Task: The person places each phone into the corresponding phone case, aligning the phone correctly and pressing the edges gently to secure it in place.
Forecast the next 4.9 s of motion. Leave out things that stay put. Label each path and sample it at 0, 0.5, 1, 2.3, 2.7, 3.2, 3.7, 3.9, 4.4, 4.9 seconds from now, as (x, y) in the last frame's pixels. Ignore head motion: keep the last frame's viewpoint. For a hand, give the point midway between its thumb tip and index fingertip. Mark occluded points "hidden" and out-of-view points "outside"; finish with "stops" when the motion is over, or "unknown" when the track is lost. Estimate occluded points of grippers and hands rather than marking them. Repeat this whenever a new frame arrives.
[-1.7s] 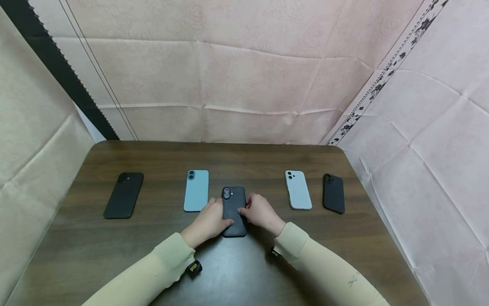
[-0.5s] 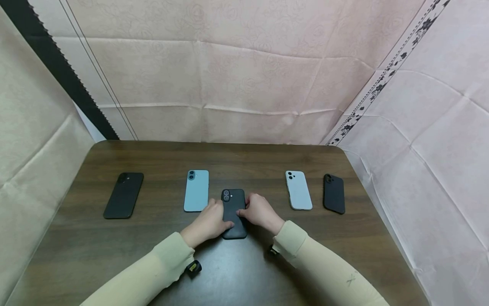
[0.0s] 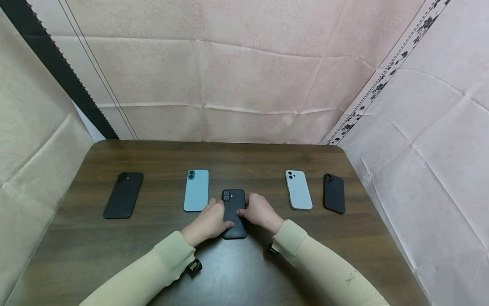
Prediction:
left hand: (227, 215) (227, 215) (227, 214) (204, 188) (201, 187) (196, 188) (195, 194) stops
right hand: (239, 212) (239, 211) (238, 211) (273, 181) (287, 178) (295, 181) stops

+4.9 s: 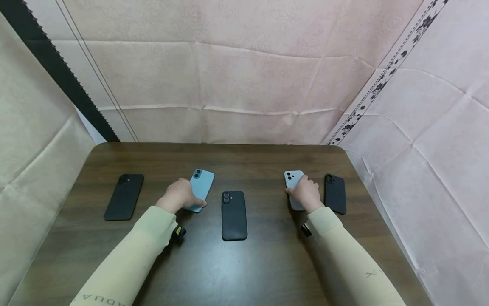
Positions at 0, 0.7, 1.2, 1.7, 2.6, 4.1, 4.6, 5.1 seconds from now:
teal blue phone: (199, 190) (200, 188) (203, 189) (203, 190) (210, 185) (222, 191) stops
pale blue phone case: (295, 186) (293, 187) (293, 188) (292, 189) (269, 183) (238, 188) stops
left hand: (194, 195) (194, 192) (193, 190) (195, 185) (203, 185) (220, 190) stops
right hand: (295, 184) (293, 183) (296, 180) (295, 177) (273, 169) (242, 174) stops

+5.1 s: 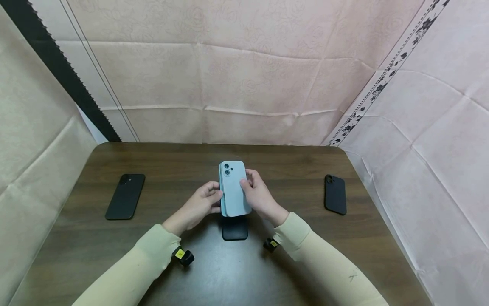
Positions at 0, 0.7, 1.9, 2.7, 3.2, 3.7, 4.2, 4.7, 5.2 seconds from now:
pale blue phone case: (236, 189) (236, 188) (231, 188) (228, 187) (226, 189) (230, 190) (233, 194) (231, 198) (224, 203)
left hand: (222, 190) (226, 191) (221, 190) (218, 189) (219, 191) (221, 191) (224, 195) (223, 190) (214, 179)
right hand: (241, 175) (241, 175) (241, 176) (237, 177) (236, 182) (240, 176) (243, 174) (239, 178) (231, 182)

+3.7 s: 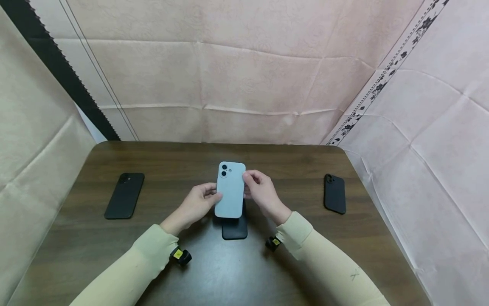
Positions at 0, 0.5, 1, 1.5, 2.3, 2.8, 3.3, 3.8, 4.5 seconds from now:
pale blue phone case: (230, 190) (233, 193) (231, 198) (224, 203) (222, 203) (220, 190) (222, 186) (222, 186) (217, 180)
left hand: (221, 190) (224, 194) (223, 189) (214, 179) (211, 178) (206, 171) (212, 179) (212, 181) (207, 174)
right hand: (240, 176) (243, 173) (239, 177) (231, 181) (229, 181) (226, 189) (229, 184) (228, 184) (226, 188)

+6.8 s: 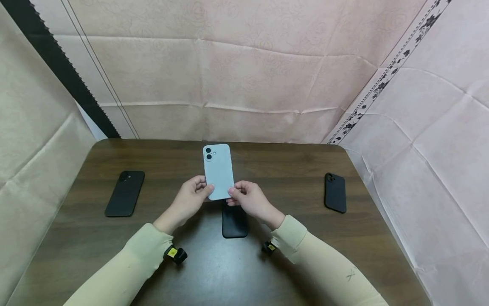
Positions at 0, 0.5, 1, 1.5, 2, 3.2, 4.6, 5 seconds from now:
pale blue phone case: (219, 172) (221, 174) (224, 175) (224, 174) (224, 175) (214, 179) (222, 193) (225, 196)
right hand: (227, 192) (229, 185) (232, 185) (232, 184) (232, 184) (223, 190) (231, 180) (236, 176)

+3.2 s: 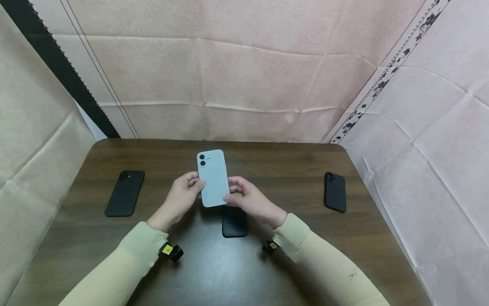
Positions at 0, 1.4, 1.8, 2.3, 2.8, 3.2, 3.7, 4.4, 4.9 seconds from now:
pale blue phone case: (213, 178) (222, 192) (224, 195) (229, 188) (231, 188) (223, 194) (216, 189) (201, 204) (199, 213)
left hand: (204, 178) (213, 190) (216, 191) (218, 198) (220, 202) (212, 190) (203, 185) (190, 201) (190, 214)
right hand: (223, 190) (231, 179) (235, 176) (242, 170) (243, 169) (234, 173) (226, 183) (211, 201) (208, 207)

